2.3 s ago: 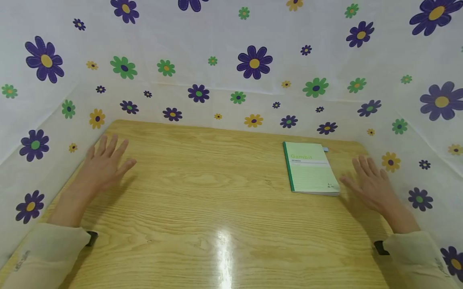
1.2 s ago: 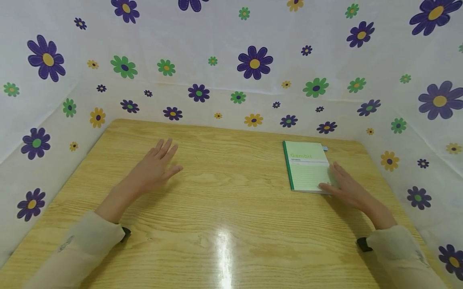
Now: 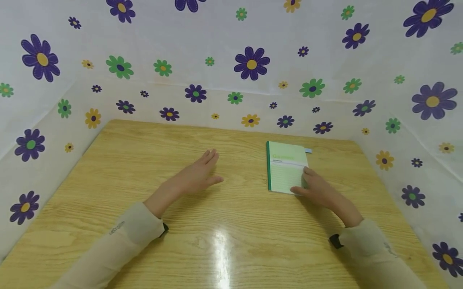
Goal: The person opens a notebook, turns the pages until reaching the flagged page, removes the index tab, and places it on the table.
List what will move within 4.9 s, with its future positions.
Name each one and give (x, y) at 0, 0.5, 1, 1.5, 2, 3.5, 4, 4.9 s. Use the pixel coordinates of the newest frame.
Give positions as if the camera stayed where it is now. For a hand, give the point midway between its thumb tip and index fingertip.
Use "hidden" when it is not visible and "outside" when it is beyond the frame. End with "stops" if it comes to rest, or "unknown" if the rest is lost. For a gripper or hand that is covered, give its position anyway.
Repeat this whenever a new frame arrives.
green lined notebook with a blue index tab: (288, 167) (274, 168) (263, 169) (253, 171) (247, 171) (237, 185) (236, 194) (235, 199)
right hand: (296, 179) (283, 180) (273, 180) (264, 182) (260, 184) (254, 198) (254, 207) (254, 213)

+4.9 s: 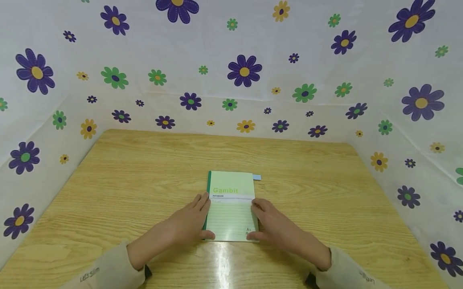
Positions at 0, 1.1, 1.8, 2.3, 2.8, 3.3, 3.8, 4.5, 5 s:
green lined notebook with a blue index tab: (231, 205) (232, 205) (232, 204) (232, 204) (230, 205) (229, 205) (226, 206) (209, 205) (208, 206)
right hand: (251, 218) (252, 214) (250, 204) (246, 197) (234, 193) (231, 193) (243, 205) (248, 214) (250, 216)

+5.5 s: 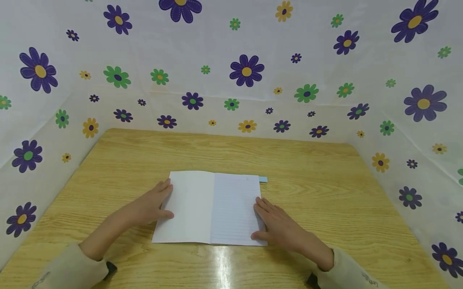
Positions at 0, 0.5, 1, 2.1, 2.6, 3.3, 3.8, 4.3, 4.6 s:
right hand: (254, 218) (255, 217) (256, 211) (255, 217) (257, 216) (252, 209) (256, 197) (253, 197) (250, 196)

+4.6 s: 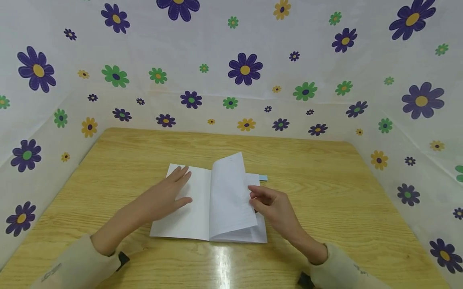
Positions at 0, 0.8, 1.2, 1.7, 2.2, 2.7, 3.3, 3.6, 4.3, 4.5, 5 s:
left hand: (193, 185) (228, 176) (229, 176) (224, 179) (200, 179) (182, 192) (188, 208) stops
right hand: (249, 194) (234, 194) (229, 195) (232, 196) (242, 209) (246, 215) (249, 216) (252, 215) (254, 213) stops

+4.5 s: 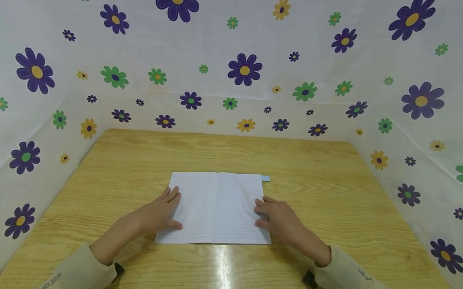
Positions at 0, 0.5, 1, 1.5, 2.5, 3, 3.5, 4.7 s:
right hand: (256, 214) (256, 212) (257, 212) (262, 198) (261, 195) (256, 192) (249, 189) (237, 186)

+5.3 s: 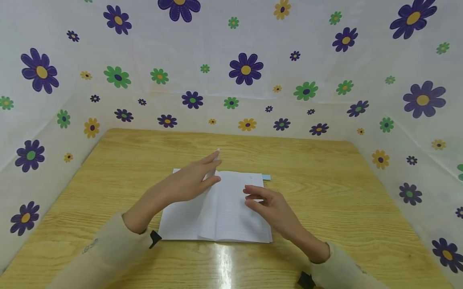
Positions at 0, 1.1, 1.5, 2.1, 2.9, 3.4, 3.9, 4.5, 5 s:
left hand: (222, 169) (189, 186) (197, 200) (192, 206) (185, 205) (184, 205) unknown
right hand: (245, 193) (252, 208) (254, 212) (255, 214) (257, 214) (258, 213) (259, 214) (260, 211) (259, 208)

